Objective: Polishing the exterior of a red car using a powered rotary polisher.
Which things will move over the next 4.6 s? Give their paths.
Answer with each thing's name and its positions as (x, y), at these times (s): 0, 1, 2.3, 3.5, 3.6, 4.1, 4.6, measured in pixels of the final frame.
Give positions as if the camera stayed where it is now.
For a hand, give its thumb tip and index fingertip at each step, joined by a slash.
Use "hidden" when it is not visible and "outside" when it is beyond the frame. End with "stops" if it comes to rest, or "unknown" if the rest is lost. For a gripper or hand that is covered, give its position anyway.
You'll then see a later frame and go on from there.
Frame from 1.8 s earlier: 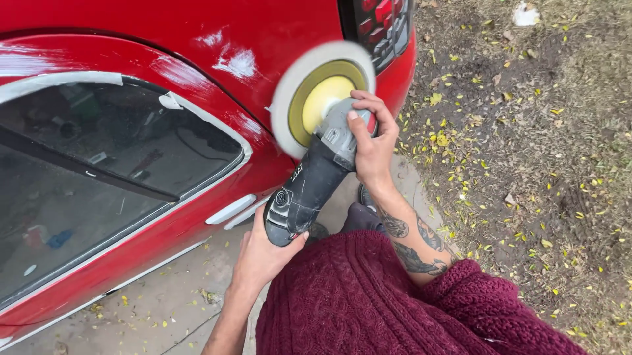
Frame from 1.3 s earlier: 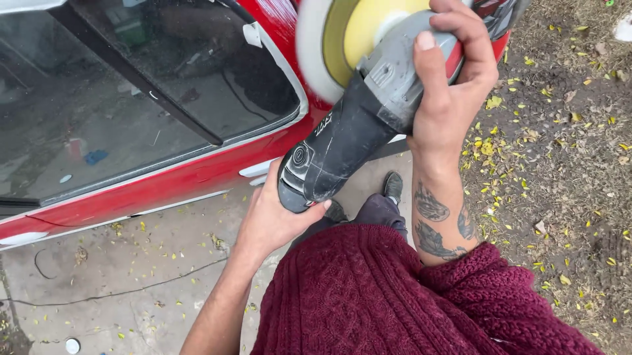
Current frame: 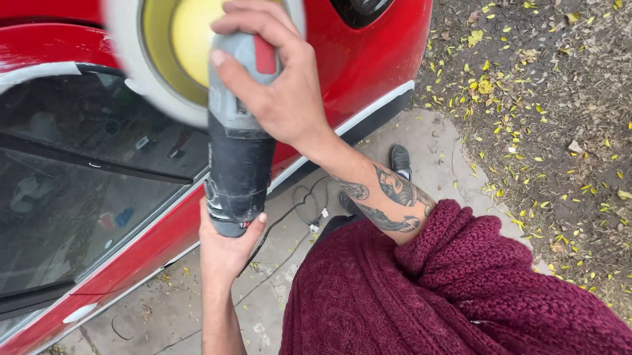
rotary polisher with yellow and white pad: (235, 108) (211, 87) (248, 76) (245, 70) (263, 85) (318, 100) (262, 65)
left hand: (264, 216)/(230, 194) (249, 193)/(210, 162) (270, 183)/(235, 158) (272, 182)/(231, 157) (281, 193)/(241, 168) (320, 205)/(270, 171) (297, 178)/(220, 138)
right hand: (222, 61)/(224, 41) (177, 5)/outside unknown

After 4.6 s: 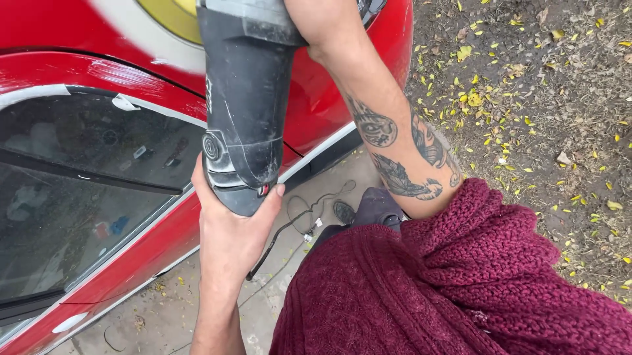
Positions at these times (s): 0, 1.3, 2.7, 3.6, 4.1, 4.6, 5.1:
rotary polisher with yellow and white pad: (247, 79) (216, 116) (205, 144) (310, 158) (288, 137) (224, 136) (308, 161)
left hand: (280, 190)/(205, 149) (252, 199)/(216, 178) (251, 213)/(217, 184) (282, 226)/(258, 197) (279, 221)/(250, 188) (259, 213)/(226, 180) (277, 231)/(251, 201)

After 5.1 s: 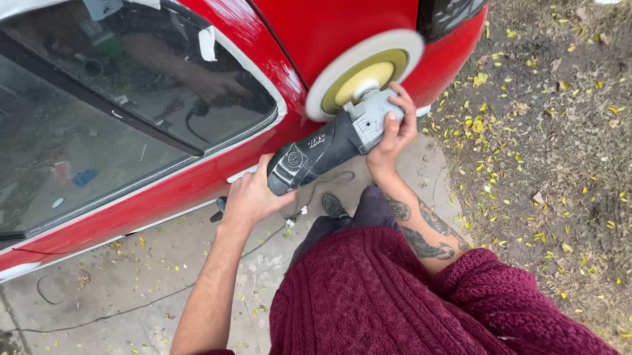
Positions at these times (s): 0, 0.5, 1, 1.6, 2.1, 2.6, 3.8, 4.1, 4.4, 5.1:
rotary polisher with yellow and white pad: (348, 128) (350, 91) (330, 58) (385, 112) (382, 71) (387, 60) (336, 71) (228, 85) (176, 86) (295, 25)
left hand: (295, 193)/(274, 156) (308, 178)/(283, 134) (318, 156)/(286, 118) (332, 180)/(308, 146) (349, 168)/(314, 127) (375, 163)/(332, 124) (339, 177)/(302, 142) (277, 171)/(249, 139) (265, 173)/(255, 166) (339, 167)/(266, 112)
right hand: (390, 114)/(389, 100) (409, 47)/(416, 23) outside (433, 94)/(431, 76) (455, 20)/(459, 0) unknown

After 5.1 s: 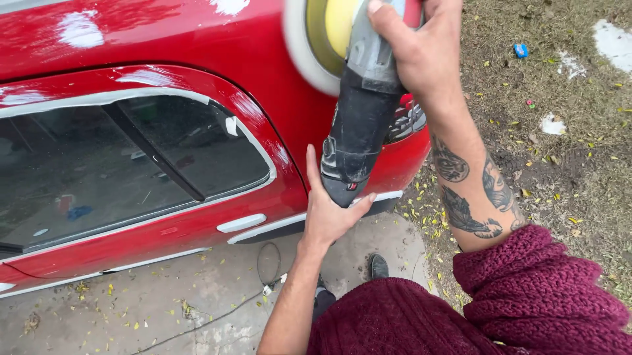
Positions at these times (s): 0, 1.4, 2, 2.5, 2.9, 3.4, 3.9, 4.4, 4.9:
rotary polisher with yellow and white pad: (365, 84) (330, 72) (249, 95) (377, 85) (391, 95) (302, 106) (390, 104) (251, 160) (131, 225)
left hand: (369, 193)/(311, 145) (366, 184)/(309, 151) (323, 201)/(267, 178) (378, 187)/(326, 148) (367, 192)/(325, 149) (340, 201)/(288, 176) (370, 198)/(327, 159) (307, 230)/(247, 218) (244, 267)/(178, 281)
right hand: (376, 9)/outside (333, 163)/(331, 145) (367, 177)/(405, 131) (369, 78)/(412, 8) (401, 91)/(452, 41) (294, 134)/(321, 70) (395, 95)/(429, 53) (225, 164)/(226, 115) (94, 251)/(62, 211)

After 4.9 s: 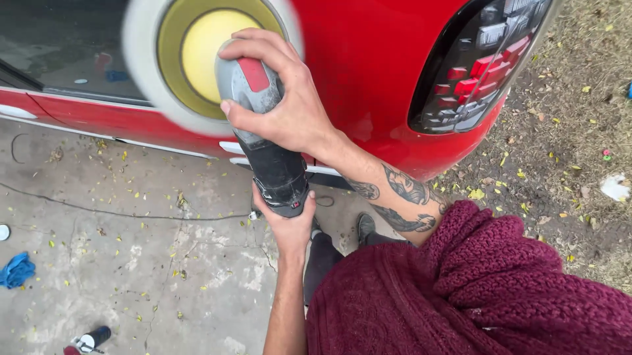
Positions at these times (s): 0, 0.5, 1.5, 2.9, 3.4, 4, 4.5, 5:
rotary polisher with yellow and white pad: (252, 108) (270, 151) (282, 160) (413, 236) (393, 266) (443, 255) (408, 255) (440, 214)
left hand: (312, 197)/(253, 182) (294, 229)/(246, 211) (310, 244)/(258, 231) (486, 321)/(448, 274) (464, 332)/(433, 305) outside/(479, 300) (475, 339)/(454, 305) (506, 316)/(472, 255)
right hand: (232, 109)/(229, 60) (269, 156)/(274, 124) (291, 178)/(296, 140) (374, 269)/(371, 247) (360, 292)/(355, 271) (397, 276)/(394, 252) (365, 276)/(363, 252) (385, 231)/(384, 212)

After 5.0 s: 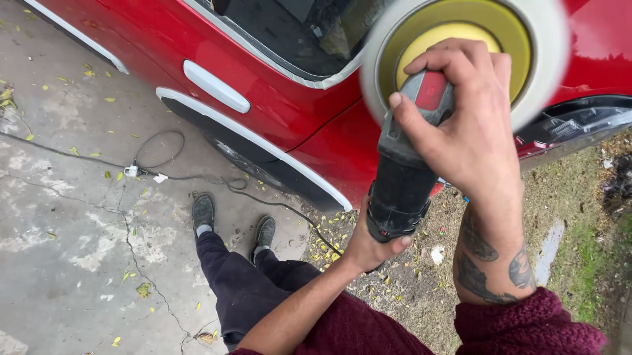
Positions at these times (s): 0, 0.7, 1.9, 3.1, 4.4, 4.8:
rotary polisher with yellow and white pad: (425, 123) (329, 152) (482, 87) (456, 124) (447, 124) (496, 58)
left hand: (411, 239)/(387, 191) (346, 249)/(327, 219) (424, 212)/(398, 151) (378, 219)/(365, 161) (360, 208)/(357, 149) (396, 176)/(381, 109)
right hand: (399, 103)/(417, 76) (298, 149)/(305, 124) (490, 41)/(525, 12) (466, 101)/(490, 88) (473, 106)/(493, 98) (545, 9)/outside

